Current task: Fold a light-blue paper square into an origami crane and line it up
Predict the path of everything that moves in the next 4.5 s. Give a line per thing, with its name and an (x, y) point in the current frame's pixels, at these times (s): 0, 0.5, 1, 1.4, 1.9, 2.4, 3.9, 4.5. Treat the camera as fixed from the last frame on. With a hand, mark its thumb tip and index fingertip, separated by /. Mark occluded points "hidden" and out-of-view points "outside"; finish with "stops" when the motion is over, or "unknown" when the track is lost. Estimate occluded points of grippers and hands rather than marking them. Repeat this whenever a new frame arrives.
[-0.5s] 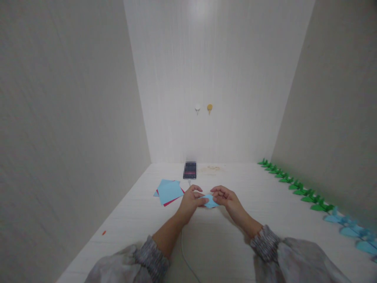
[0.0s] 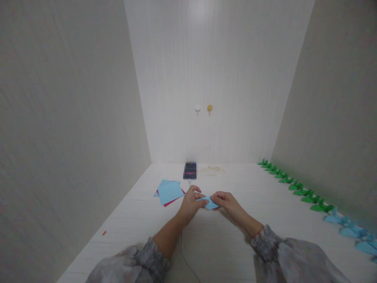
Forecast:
right hand: (212, 197)/(211, 202) (211, 198)/(211, 204) (209, 203)/(212, 205) (210, 204)/(212, 205) (210, 202)/(212, 212) (210, 202)/(213, 211) (212, 203)/(208, 204) (212, 200)/(211, 203)

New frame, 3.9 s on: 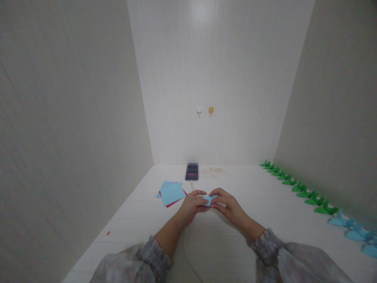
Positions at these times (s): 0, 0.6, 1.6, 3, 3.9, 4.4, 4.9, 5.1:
left hand: (208, 201)/(206, 194) (210, 203)/(203, 194) (210, 207)/(207, 198) (210, 203)/(203, 196) (211, 207)/(204, 198) (211, 205)/(207, 198) (212, 205)/(210, 202) (211, 204)/(210, 202)
right hand: (213, 205)/(209, 205) (213, 202)/(212, 205) (214, 203)/(215, 205) (215, 200)/(215, 192) (212, 205)/(213, 193) (213, 205)/(212, 195) (213, 203)/(214, 205) (213, 203)/(214, 205)

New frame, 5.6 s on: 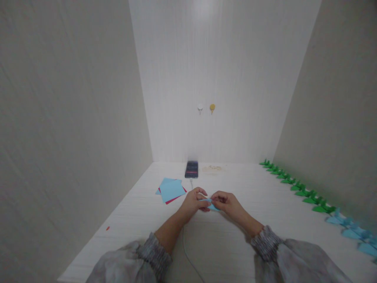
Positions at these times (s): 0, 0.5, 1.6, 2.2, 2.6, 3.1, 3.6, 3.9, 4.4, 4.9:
left hand: (211, 204)/(206, 196) (209, 200)/(205, 193) (210, 196)/(206, 191) (210, 196)/(205, 189) (209, 196)/(202, 189) (210, 197)/(204, 189) (210, 198)/(202, 189) (208, 196)/(200, 188) (206, 194)/(201, 188) (212, 202)/(204, 189)
right hand: (213, 202)/(211, 202) (214, 201)/(212, 202) (213, 197)/(213, 200) (214, 194)/(213, 201) (211, 198)/(212, 200) (213, 197)/(214, 200) (214, 193)/(213, 202) (217, 188)/(216, 197) (212, 196)/(213, 198) (212, 196)/(213, 199)

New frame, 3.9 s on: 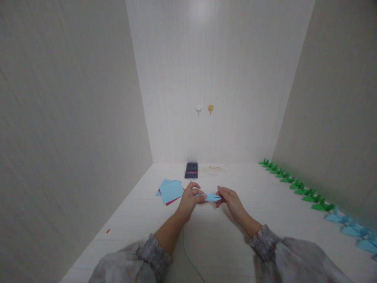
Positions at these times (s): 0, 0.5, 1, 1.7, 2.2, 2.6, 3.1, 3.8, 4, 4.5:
light-blue folded origami paper: (210, 197) (208, 200) (207, 199) (205, 192) (208, 199) (208, 203) (212, 212) (209, 200) stops
left hand: (207, 196)/(200, 189) (206, 195)/(201, 189) (211, 202)/(204, 190) (210, 196)/(205, 189) (210, 195)/(206, 200) (211, 200)/(206, 203) (215, 209)/(212, 209) (210, 197)/(205, 194) stops
right hand: (217, 188)/(216, 198) (212, 196)/(213, 198) stops

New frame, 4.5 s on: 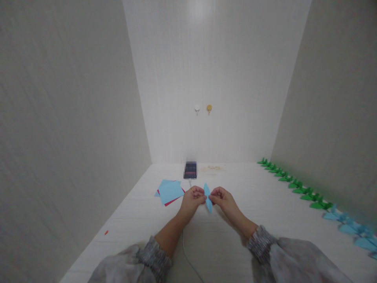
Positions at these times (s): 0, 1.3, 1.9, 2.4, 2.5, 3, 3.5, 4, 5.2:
left hand: (207, 197)/(204, 193) (208, 198)/(206, 193) (209, 198)/(205, 191) (208, 197)/(206, 194) (207, 195)/(206, 194) (208, 195)/(207, 196) (207, 194)/(203, 189) (208, 197)/(204, 191) (211, 199)/(209, 200)

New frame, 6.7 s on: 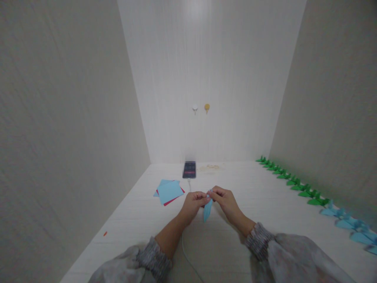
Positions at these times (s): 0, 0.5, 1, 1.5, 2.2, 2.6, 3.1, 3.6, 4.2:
light-blue folded origami paper: (208, 207) (207, 207) (207, 207) (205, 207) (207, 203) (202, 200) (202, 200) (205, 196) (206, 197)
left hand: (211, 198)/(212, 201) (211, 199)/(212, 200) (212, 201)/(211, 203) (209, 199)/(208, 201) (211, 201)/(208, 201) (206, 195)/(202, 198) (205, 192)/(203, 196) (202, 192)/(204, 190) (205, 197)/(205, 192)
right hand: (210, 193)/(211, 199) (210, 194)/(210, 198) (211, 192)/(212, 199) (211, 191)/(209, 196) (212, 188)/(210, 198) (205, 200)/(206, 201) (205, 197)/(207, 201) (209, 193)/(205, 191) (209, 197)/(207, 192)

